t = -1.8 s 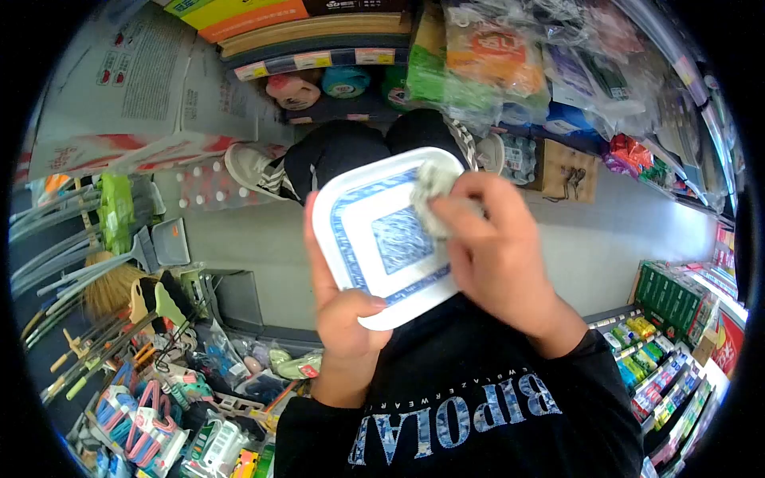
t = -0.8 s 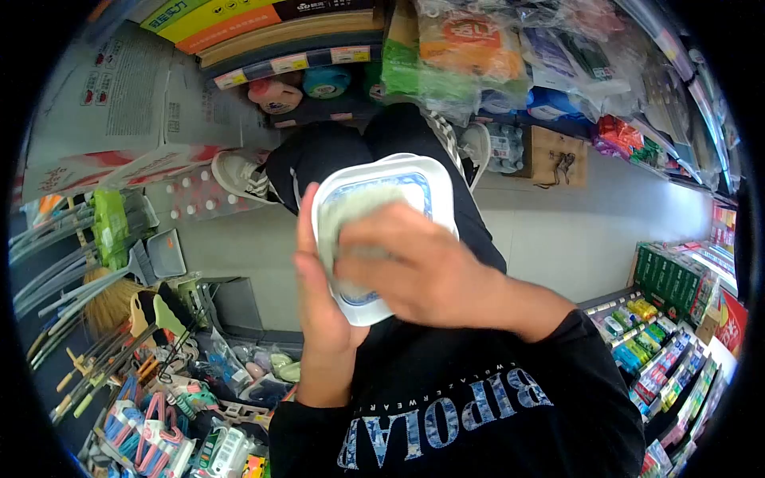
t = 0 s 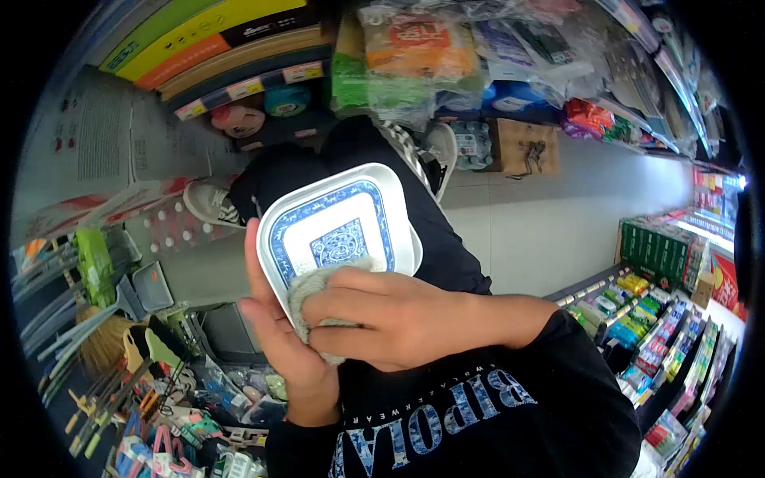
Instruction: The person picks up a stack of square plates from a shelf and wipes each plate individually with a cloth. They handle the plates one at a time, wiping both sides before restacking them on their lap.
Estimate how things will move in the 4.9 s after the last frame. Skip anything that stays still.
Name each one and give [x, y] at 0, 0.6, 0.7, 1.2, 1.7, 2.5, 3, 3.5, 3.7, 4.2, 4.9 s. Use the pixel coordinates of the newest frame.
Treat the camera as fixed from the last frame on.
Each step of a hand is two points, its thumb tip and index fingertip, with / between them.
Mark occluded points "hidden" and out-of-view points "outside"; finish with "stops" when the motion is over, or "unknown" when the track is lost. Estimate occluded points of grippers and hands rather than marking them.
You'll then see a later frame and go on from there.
grey cleaning cloth: [311, 299] [378, 251] [396, 280] [301, 274] [275, 261] [373, 230] [303, 242] [257, 202] [304, 194] [241, 220] [347, 233]
square white plate with blue pattern: [338, 249] [312, 248] [308, 243] [325, 231] [335, 237] [275, 232] [268, 231] [318, 220] [270, 266] [326, 223] [242, 244]
left hand: [230, 298]/[255, 222] [267, 279]/[233, 226] [252, 278]/[227, 227] [277, 270]/[316, 225] [252, 368]/[288, 253] [197, 307]/[222, 224] [191, 300]/[229, 221] [245, 369]/[271, 224] [275, 365]/[250, 233] [221, 315]/[253, 229] [185, 320]/[191, 241]
right hand: [351, 347]/[323, 339] [393, 294]/[384, 276] [424, 313]/[419, 298] [349, 368]/[328, 361] [328, 340]/[286, 328] [380, 259]/[368, 209] [333, 323]/[294, 312] [293, 336]/[230, 238] [314, 251]/[305, 140] [314, 347]/[242, 273] [370, 289]/[343, 238]

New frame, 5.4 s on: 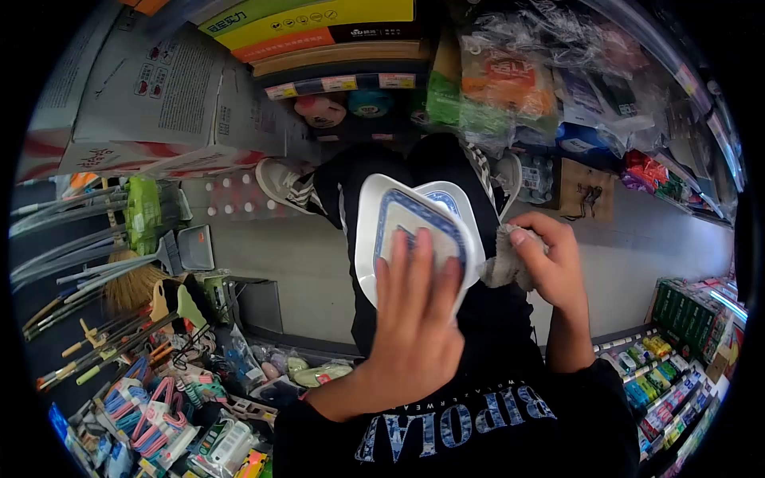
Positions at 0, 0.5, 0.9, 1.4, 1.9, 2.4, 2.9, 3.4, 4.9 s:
grey cleaning cloth: [508, 258] [521, 282] [504, 251] hidden hidden hidden hidden [549, 288] [503, 253]
square white plate with blue pattern: [416, 245] [444, 245] [428, 244] [422, 246] [423, 248] [424, 248] [436, 243] [488, 282] [435, 236]
square white plate with blue pattern: hidden hidden hidden hidden hidden hidden [360, 246] [360, 246] [269, 269]
stack of square blue-patterned plates: [445, 213] [445, 213] [445, 213] [413, 249] [385, 257] [368, 262] [456, 248] stops
left hand: [448, 317]/[451, 253] [488, 283]/[484, 236] [416, 296]/[415, 280] [390, 280]/[362, 246] [416, 297]/[361, 255] [421, 307]/[360, 261] [416, 315]/[394, 274] [438, 340]/[413, 275] [254, 306]/[245, 277]
right hand: [515, 235]/[512, 231] [503, 251]/[500, 250] [473, 209]/[488, 218] [466, 212]/[486, 218] [460, 213]/[479, 221] [460, 210]/[481, 221] [463, 209]/[476, 221] [527, 258]/[514, 230] [470, 219]/[459, 199]

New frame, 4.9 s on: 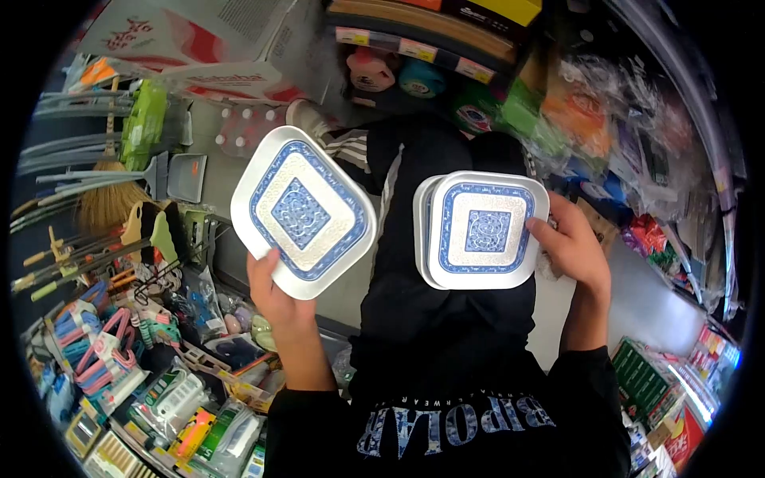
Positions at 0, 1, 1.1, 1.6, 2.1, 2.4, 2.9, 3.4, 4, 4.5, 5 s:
grey cleaning cloth: [550, 265] [494, 238] [494, 238] [544, 199] [459, 267] [445, 258] [583, 237] [550, 224] [563, 230] [562, 224] [539, 240]
square white plate with blue pattern: [488, 231] hidden hidden hidden hidden [553, 240] stops
square white plate with blue pattern: [301, 213] [499, 205] [513, 215] [522, 244] [491, 215] [476, 204] [474, 203] [492, 207] [521, 239] [514, 285] [486, 268]
left hand: [269, 252]/[263, 215] [407, 199]/[441, 147] [421, 201]/[456, 153] [451, 228]/[458, 161] [400, 203]/[420, 159] [393, 215]/[408, 156] [428, 243]/[382, 151] [429, 262]/[436, 178] [483, 306]/[470, 175] [458, 322]/[490, 231] [490, 230]/[505, 212]
right hand: [532, 225]/[522, 203] [485, 300]/[469, 268] [477, 302]/[461, 274] [548, 231]/[548, 202] [472, 330]/[457, 286] [457, 317]/[442, 284] [607, 262]/[619, 250] [557, 276]/[556, 264] [554, 261]/[555, 236] [558, 257]/[559, 240] [540, 265]/[538, 245]

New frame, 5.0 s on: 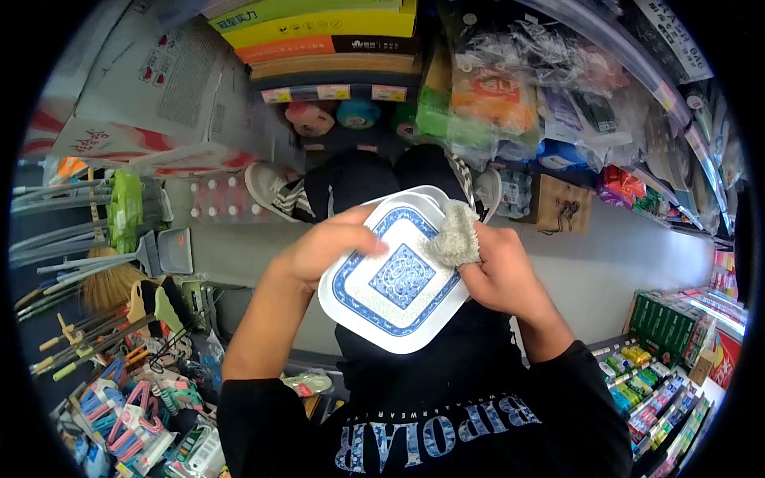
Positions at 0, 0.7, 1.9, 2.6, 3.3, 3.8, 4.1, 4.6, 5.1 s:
grey cleaning cloth: [455, 235] [489, 194] [419, 254] [469, 194] [453, 187] [436, 201] [425, 259] [417, 268] [430, 211]
square white plate with blue pattern: [400, 276] [428, 248] [402, 325] [399, 227] [413, 258] [408, 285] [392, 321] [395, 328] [412, 298]
left hand: [384, 243]/[413, 221] [401, 282]/[396, 229] [368, 316]/[404, 306] [346, 242]/[328, 190] [360, 266]/[381, 201] [356, 273]/[385, 217] [362, 281]/[386, 233] [406, 227]/[401, 223] [366, 186]/[367, 192]
right hand: [464, 258]/[457, 240] [479, 211]/[472, 193] [444, 278]/[433, 263] [463, 212]/[451, 191] [454, 207]/[442, 198] [441, 226]/[431, 218] [440, 287]/[418, 275] [422, 292]/[406, 279] [436, 238]/[422, 221]

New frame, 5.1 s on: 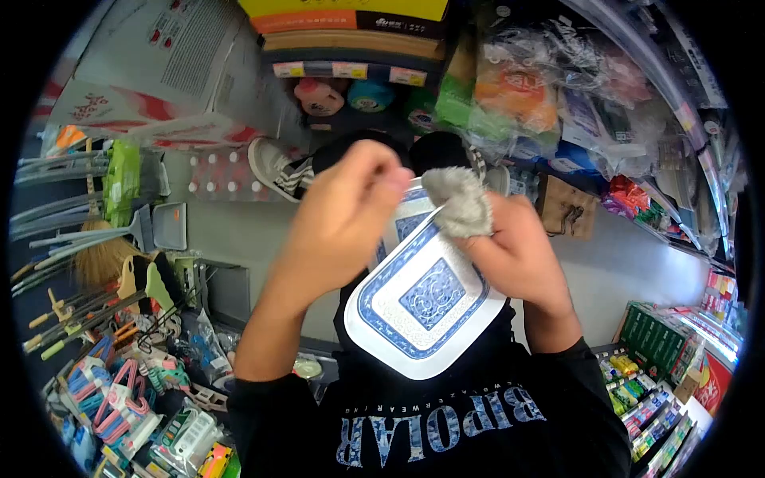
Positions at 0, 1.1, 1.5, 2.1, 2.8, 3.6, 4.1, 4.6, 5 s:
grey cleaning cloth: [458, 202] [386, 270] [430, 210] [430, 272] [546, 315] [484, 286] [471, 257] [493, 261] [488, 254]
square white plate with blue pattern: [430, 294] [435, 215] [374, 225] [355, 190] [464, 285] [422, 232] [470, 207] [495, 203] [494, 199]
stack of square blue-patterned plates: [409, 219] [409, 219] [409, 219] [409, 219] [409, 219] [398, 236] [412, 218] [452, 218] [454, 218]
left hand: [395, 167]/[391, 174] [350, 307]/[400, 231] [288, 282]/[361, 194] [248, 268]/[281, 184] [455, 343]/[491, 332] [399, 273]/[353, 226] [456, 279]/[424, 223] [476, 295]/[457, 232] [459, 281]/[450, 229]
right hand: [461, 231]/[447, 212] [396, 323]/[376, 228] [436, 213]/[448, 130] [459, 296]/[440, 272] [531, 260]/[504, 277] [466, 236]/[486, 250] [445, 256]/[457, 253] [470, 249]/[485, 253] [466, 242]/[482, 248]

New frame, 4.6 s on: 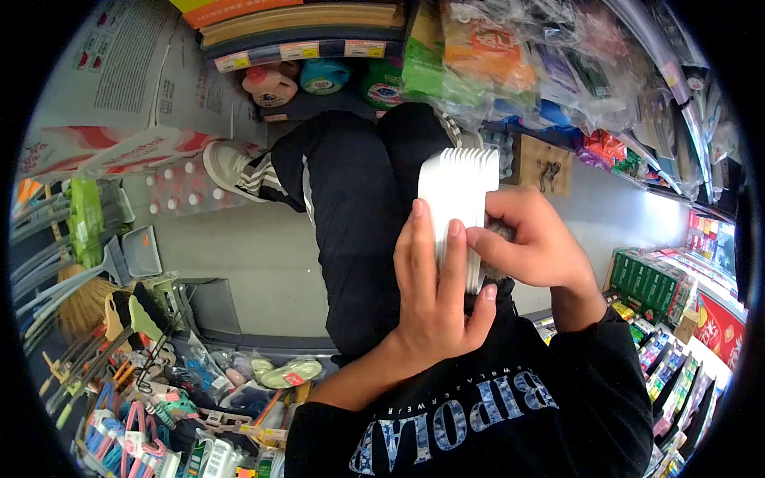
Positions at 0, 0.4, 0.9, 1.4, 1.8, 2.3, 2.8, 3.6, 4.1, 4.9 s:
grey cleaning cloth: [500, 245] [492, 237] [470, 227] [451, 224] [439, 230] [413, 256] [458, 250] [474, 237] [480, 232] [483, 230]
square white plate with blue pattern: [494, 179] [491, 174] [472, 180] [460, 181] [453, 182] [417, 214] [445, 241] [373, 334] [413, 317] [421, 299]
stack of square blue-patterned plates: [458, 209] [456, 206] [426, 214] [395, 218] [371, 218] [349, 208] [388, 207] [390, 211] [388, 207] [389, 202]
small stack of square blue-patterned plates: hidden hidden hidden hidden [435, 222] [409, 226] [425, 241] [373, 334] [413, 317] [421, 299]
left hand: [484, 285]/[458, 219] [463, 273]/[447, 216] [428, 265]/[416, 215] [406, 262]/[395, 213] [394, 264]/[391, 209] [374, 284]/[363, 223] [412, 308]/[365, 261] [331, 309]/[334, 294] [385, 334]/[368, 314] [376, 304]/[341, 273]
right hand: [473, 236]/[488, 236] [465, 227]/[483, 230] [443, 228]/[467, 228] [427, 224]/[446, 219] [413, 233]/[441, 231] [377, 259]/[395, 258] [416, 327]/[412, 309] [439, 206]/[464, 211] [440, 195]/[460, 204] [445, 192]/[471, 203]

